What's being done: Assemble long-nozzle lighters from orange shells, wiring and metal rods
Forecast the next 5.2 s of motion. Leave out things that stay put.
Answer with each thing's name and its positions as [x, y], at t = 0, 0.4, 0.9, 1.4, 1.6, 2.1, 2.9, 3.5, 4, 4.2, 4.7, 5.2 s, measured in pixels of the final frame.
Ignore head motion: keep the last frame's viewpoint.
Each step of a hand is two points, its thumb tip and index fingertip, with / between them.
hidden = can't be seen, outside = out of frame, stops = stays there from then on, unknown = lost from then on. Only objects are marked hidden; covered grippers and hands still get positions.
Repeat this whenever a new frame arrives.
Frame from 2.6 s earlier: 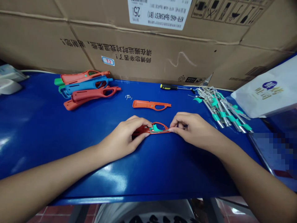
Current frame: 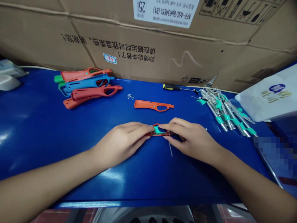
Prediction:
small clear lighter gas tank: hidden hidden hidden hidden hidden hidden [218, 94] [158, 138] [155, 137] [149, 129] [145, 125] [143, 131]
left hand: [149, 137]/[157, 132] [144, 141]/[153, 131] [148, 136]/[153, 130] [147, 138]/[153, 129] [146, 136]/[150, 129] [146, 136]/[150, 131] [147, 138]/[151, 132] [155, 149]/[161, 127] [153, 142]/[161, 138] [150, 132]/[154, 132] [142, 124]/[153, 123] [150, 132]/[153, 132]
right hand: [168, 136]/[159, 129] [165, 138]/[155, 131] [181, 115]/[176, 116] [211, 102]/[214, 96] [212, 103]/[216, 98] [209, 105]/[211, 104] [210, 97]/[213, 98] [152, 148]/[155, 137] [160, 135]/[159, 135] [166, 125]/[164, 129] [162, 137]/[157, 138] [165, 131]/[167, 131]

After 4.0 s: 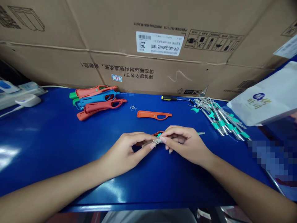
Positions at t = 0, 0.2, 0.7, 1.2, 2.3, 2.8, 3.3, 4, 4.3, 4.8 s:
small clear lighter gas tank: [156, 141] [151, 135] [148, 132] [146, 137] [147, 141] [146, 142] stops
left hand: [155, 146]/[162, 142] [152, 137]/[156, 138] [145, 131]/[154, 130] [153, 137]/[155, 138] [154, 141]/[158, 140] [153, 142]/[157, 139] [153, 143]/[158, 139] [154, 146]/[160, 141] stops
right hand: [161, 140]/[160, 140] [165, 131]/[164, 135] [163, 143]/[158, 144] [165, 136]/[167, 137] [162, 142]/[161, 143] [161, 142]/[161, 143] [161, 142]/[161, 143] [160, 141]/[160, 143] stops

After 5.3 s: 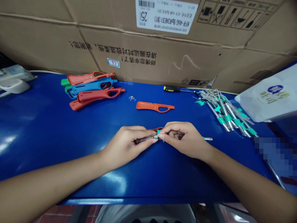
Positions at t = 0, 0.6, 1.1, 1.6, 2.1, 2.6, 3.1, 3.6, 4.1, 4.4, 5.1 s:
left hand: [155, 140]/[160, 135] [152, 137]/[156, 132] [154, 137]/[157, 132] [153, 136]/[156, 132] [155, 138]/[157, 134] [148, 137]/[152, 133] [149, 139]/[150, 134] [147, 137]/[148, 137] stops
right hand: [159, 136]/[158, 139] [161, 132]/[163, 133] [160, 132]/[162, 134] [160, 130]/[163, 132] [159, 131]/[162, 133] [165, 123]/[165, 127] [167, 122]/[165, 127] [171, 131]/[169, 132] [167, 135]/[167, 136] [168, 134]/[167, 136] [167, 135]/[163, 133]

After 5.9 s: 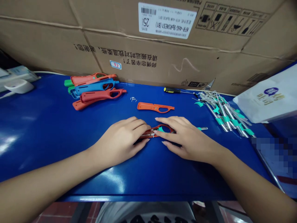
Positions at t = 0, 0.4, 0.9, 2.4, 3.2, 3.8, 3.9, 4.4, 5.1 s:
orange lighter body with green trigger and metal nozzle: [155, 133] [155, 132] [153, 132] [159, 130] [163, 131] [161, 130] [161, 130] [158, 133] [159, 133]
orange lighter shell cover half: [155, 108] [155, 108] [155, 108] [155, 108] [165, 111] [165, 116] [165, 116] [159, 128] [159, 129]
small clear lighter gas tank: [146, 135] [147, 134] [145, 134] [151, 131] [150, 132] [150, 130] [150, 130] hidden hidden
left hand: [148, 137]/[150, 132] [147, 136]/[148, 135] [146, 136]/[149, 131] [149, 135]/[159, 129] [155, 136]/[159, 124] [152, 131]/[149, 104] [151, 130]/[150, 105] [147, 134]/[150, 126] [146, 135]/[150, 126]
right hand: [166, 142]/[154, 135] [167, 143]/[153, 130] [167, 151]/[153, 129] [172, 126]/[173, 127] [179, 110]/[176, 108] [171, 125]/[169, 112] [171, 126]/[168, 114] [167, 134]/[162, 123] [166, 135]/[161, 123]

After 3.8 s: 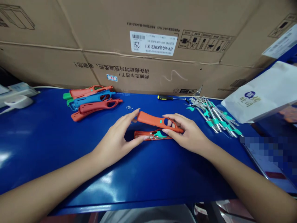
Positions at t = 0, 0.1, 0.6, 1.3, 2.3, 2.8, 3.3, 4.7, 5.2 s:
orange lighter body with green trigger and metal nozzle: [156, 135] [156, 135] [153, 139] [154, 139] [153, 140] [152, 139] [152, 139] [152, 137] [152, 150]
orange lighter shell cover half: [158, 122] [157, 123] [153, 134] [153, 135] [152, 135] [152, 136] [152, 136] [148, 137] [149, 150]
left hand: [147, 137]/[142, 112] [146, 136]/[143, 113] [142, 140]/[145, 132] [141, 141]/[145, 133] [143, 141]/[144, 135] [143, 141]/[144, 137] [145, 142]/[146, 138] [144, 128]/[146, 145] [151, 156]/[153, 153]
right hand: [164, 130]/[162, 118] [164, 131]/[161, 120] [161, 139]/[156, 129] [161, 140]/[156, 129] [160, 139]/[156, 130] [162, 142]/[156, 135] [162, 141]/[160, 137] [161, 140]/[157, 130] [157, 152]/[155, 151]

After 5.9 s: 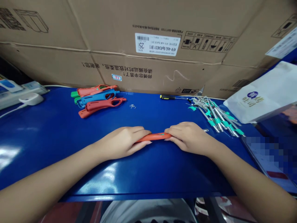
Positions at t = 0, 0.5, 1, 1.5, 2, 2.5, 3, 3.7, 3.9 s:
orange lighter body with green trigger and metal nozzle: [156, 138] [157, 135] [146, 123] [153, 131] [151, 133] [151, 137] [158, 126] [155, 130] [156, 129]
orange lighter shell cover half: [155, 136] [155, 134] [145, 122] [151, 131] [148, 134] [149, 137] [155, 125] [153, 129] [154, 128]
left hand: [150, 144]/[152, 138] [148, 140]/[152, 135] [140, 127]/[143, 124] [144, 134]/[149, 127] [153, 136]/[147, 146] [149, 142]/[149, 143] [148, 134]/[150, 121] [144, 132]/[149, 123] [143, 132]/[149, 123]
right hand: [166, 138]/[165, 136] [167, 136]/[171, 136] [178, 121]/[176, 115] [170, 129]/[168, 129] [172, 132]/[168, 130] [170, 135]/[166, 133] [179, 123]/[177, 122] [174, 131]/[174, 130] [172, 133]/[173, 128]

